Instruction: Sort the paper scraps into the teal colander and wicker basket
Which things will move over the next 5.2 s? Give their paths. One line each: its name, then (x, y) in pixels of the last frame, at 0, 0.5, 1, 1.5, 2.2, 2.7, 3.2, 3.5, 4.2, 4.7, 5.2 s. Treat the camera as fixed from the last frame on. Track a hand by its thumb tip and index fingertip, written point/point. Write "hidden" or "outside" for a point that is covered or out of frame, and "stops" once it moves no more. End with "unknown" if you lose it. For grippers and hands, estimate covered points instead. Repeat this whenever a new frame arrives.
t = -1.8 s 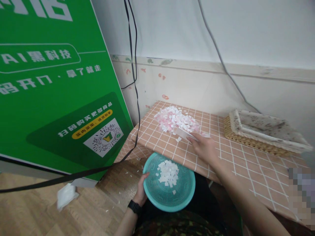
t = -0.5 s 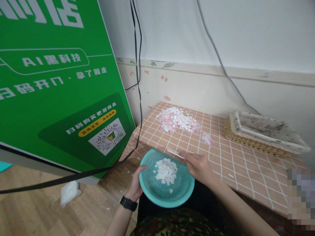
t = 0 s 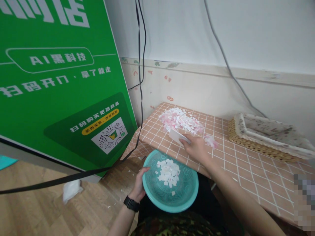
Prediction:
teal plastic colander: (170, 182) (181, 188) stops
white scraper card: (179, 138) (178, 127) (179, 127) (193, 125) (189, 125) stops
left hand: (149, 168)/(153, 168) (160, 176)/(163, 175) stops
right hand: (183, 139)/(181, 135) (183, 128)/(181, 126) (183, 126)/(182, 127) (194, 124)/(194, 124) (191, 123)/(192, 124) (188, 123)/(190, 124) stops

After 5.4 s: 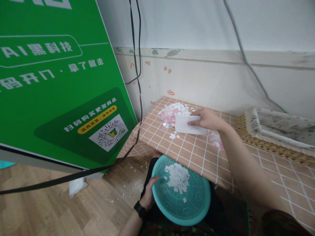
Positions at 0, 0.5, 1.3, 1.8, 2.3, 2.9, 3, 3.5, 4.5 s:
teal plastic colander: (181, 191) (181, 190) (179, 189) (169, 186) (165, 185) (164, 184) (163, 184) (163, 185) (164, 187)
white scraper card: (190, 125) (191, 125) (182, 132) (180, 138) (179, 138) (177, 141) (176, 145) (177, 150) (180, 150)
left hand: (158, 177)/(164, 176) (158, 177)/(164, 176) (156, 176)/(162, 176) (146, 170)/(150, 171) (143, 167)/(147, 166) stops
right hand: (190, 123)/(192, 123) (191, 124)/(193, 124) (187, 133)/(185, 131) (186, 142)/(182, 138) (184, 143)/(180, 139) (182, 145)/(178, 141) (181, 149)/(177, 144) (182, 155)/(177, 150) (187, 153)/(182, 150)

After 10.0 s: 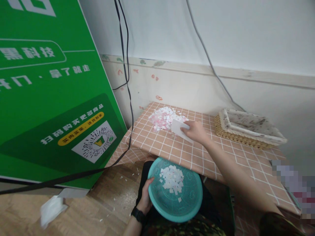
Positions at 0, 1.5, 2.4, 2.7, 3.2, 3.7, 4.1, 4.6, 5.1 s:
white scraper card: (182, 130) hidden (173, 138) (197, 137) (193, 135) (199, 132) (198, 133) (197, 132) (193, 132)

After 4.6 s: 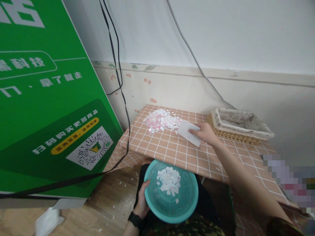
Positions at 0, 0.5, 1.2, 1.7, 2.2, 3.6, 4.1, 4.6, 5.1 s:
white scraper card: (190, 132) (186, 132) (189, 131) (188, 132) (185, 129) (182, 131) (183, 131) (183, 135) (186, 140)
right hand: (191, 130)/(191, 130) (188, 129)/(188, 129) (190, 128)/(191, 128) (190, 129)/(191, 129) (186, 127)/(186, 128) (182, 129)/(182, 130) (185, 129)/(186, 131) (185, 132)/(185, 133) (190, 138)/(189, 140)

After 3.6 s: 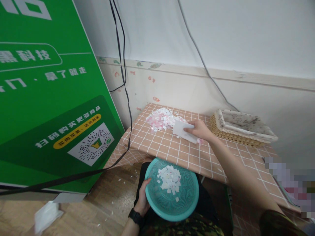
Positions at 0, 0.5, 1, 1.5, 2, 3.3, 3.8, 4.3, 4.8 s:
teal plastic colander: (172, 189) (172, 189) (172, 189) (171, 189) (164, 189) (166, 190) stops
white scraper card: (185, 131) (187, 131) (187, 135) (189, 140) (185, 139) (186, 130) (185, 131) (184, 131) (182, 139)
left hand: (151, 179)/(155, 179) (152, 179)/(156, 179) (152, 179)/(156, 179) (151, 179)/(155, 179) (143, 176)/(146, 176) (144, 176)/(148, 176) (148, 178)/(153, 178) stops
right hand: (186, 129)/(186, 130) (189, 129)/(189, 130) (188, 132)/(188, 133) (193, 138)/(193, 140) (188, 140)/(185, 140) (190, 133)/(188, 131) (189, 134)/(186, 132) (188, 134)/(185, 133) (184, 136)/(184, 137)

